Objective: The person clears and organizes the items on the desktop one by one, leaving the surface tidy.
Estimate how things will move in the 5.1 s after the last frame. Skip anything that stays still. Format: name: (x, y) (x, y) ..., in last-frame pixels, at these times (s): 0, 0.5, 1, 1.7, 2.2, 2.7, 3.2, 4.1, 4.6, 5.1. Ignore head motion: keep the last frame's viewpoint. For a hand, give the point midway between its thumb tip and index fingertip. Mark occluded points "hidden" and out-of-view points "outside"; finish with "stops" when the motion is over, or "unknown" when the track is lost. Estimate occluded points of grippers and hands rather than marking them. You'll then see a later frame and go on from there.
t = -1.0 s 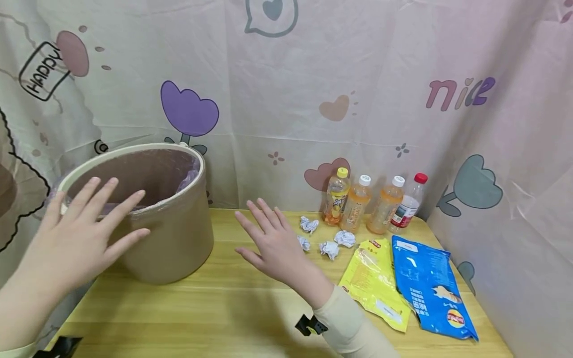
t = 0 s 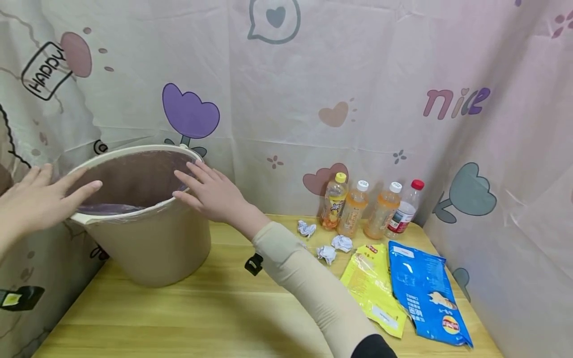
beige trash can: (146, 215) (146, 214) (151, 214) (168, 212) (185, 212) (204, 211) (226, 210) (243, 208) stops
left hand: (74, 170) (80, 171) (84, 171) (110, 169) (133, 168) (157, 167) (183, 165) unknown
right hand: (167, 185) (161, 182) (165, 181) (184, 181) (205, 181) (226, 181) (249, 179) (267, 178) (284, 190) (297, 212)

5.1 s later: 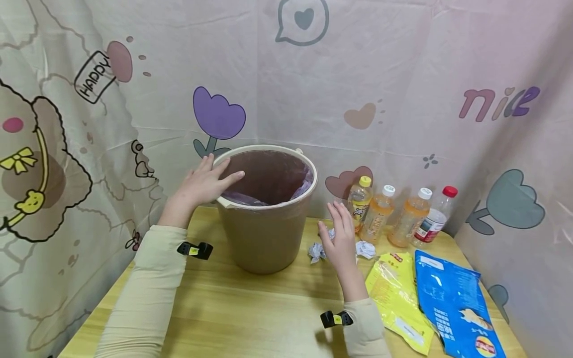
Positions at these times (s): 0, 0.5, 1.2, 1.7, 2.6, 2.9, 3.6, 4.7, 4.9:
crumpled paper ball: (317, 252) (317, 252) (317, 252) (316, 251) (322, 250) (326, 244) (334, 234) (347, 226) (344, 223)
right hand: (319, 214) (322, 231) (312, 245) (310, 251) (315, 251) (320, 244) (328, 233) (340, 220) (338, 218)

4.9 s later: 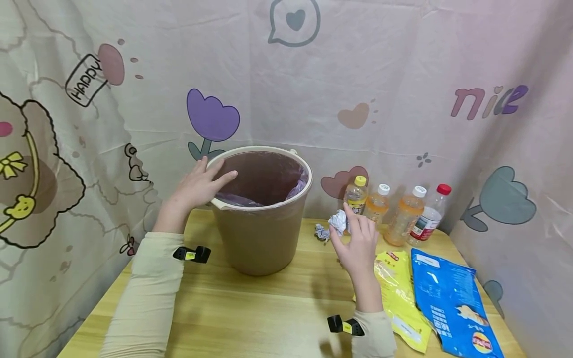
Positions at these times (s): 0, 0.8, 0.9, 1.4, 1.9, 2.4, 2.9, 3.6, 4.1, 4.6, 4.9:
crumpled paper ball: (338, 222) (334, 198) (334, 194) (327, 177) (311, 162) (293, 155) (276, 158) hidden hidden hidden hidden
right hand: (333, 217) (329, 192) (328, 189) (321, 173) (305, 158) (285, 152) (269, 155) (273, 154) (291, 159) (313, 174) (323, 187)

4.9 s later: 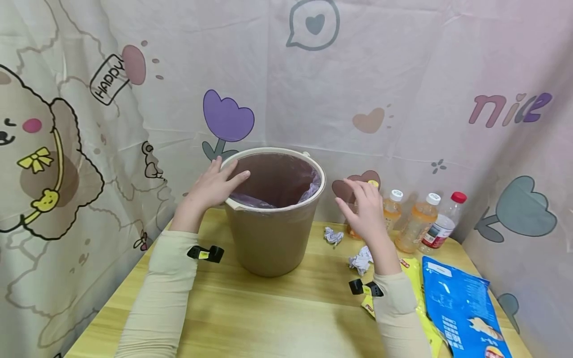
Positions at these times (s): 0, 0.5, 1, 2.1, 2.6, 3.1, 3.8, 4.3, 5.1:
crumpled paper ball: (359, 263) (359, 263) (359, 263) (358, 262) (357, 263) (356, 263) (356, 252) (360, 245) (341, 225)
right hand: (336, 191) (353, 218) (355, 242) (356, 262) (354, 267) (352, 268) (351, 254) (352, 245) (336, 228)

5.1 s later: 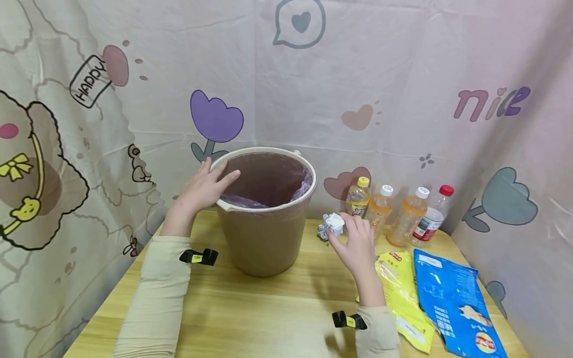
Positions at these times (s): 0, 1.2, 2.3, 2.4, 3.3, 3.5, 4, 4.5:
crumpled paper ball: (334, 223) (336, 183) (274, 168) (273, 168) hidden hidden hidden hidden
right hand: (328, 225) (330, 183) (269, 166) (268, 166) (273, 167) (283, 169) (316, 184) (326, 208)

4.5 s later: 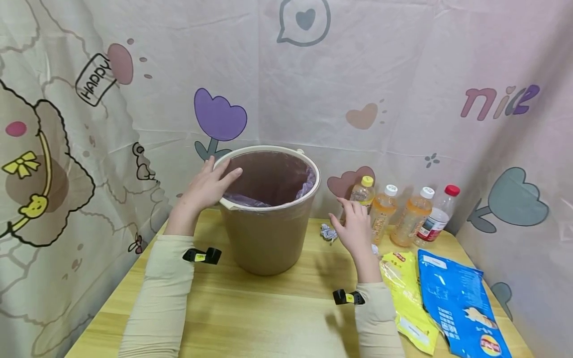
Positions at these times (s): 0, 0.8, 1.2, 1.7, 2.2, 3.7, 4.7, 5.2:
crumpled paper ball: (329, 233) (329, 233) (327, 231) (329, 234) (332, 242) (340, 211) (334, 186) (315, 174)
right hand: (329, 207) (323, 229) (325, 234) (326, 241) (328, 248) (342, 217) (336, 188) (318, 177)

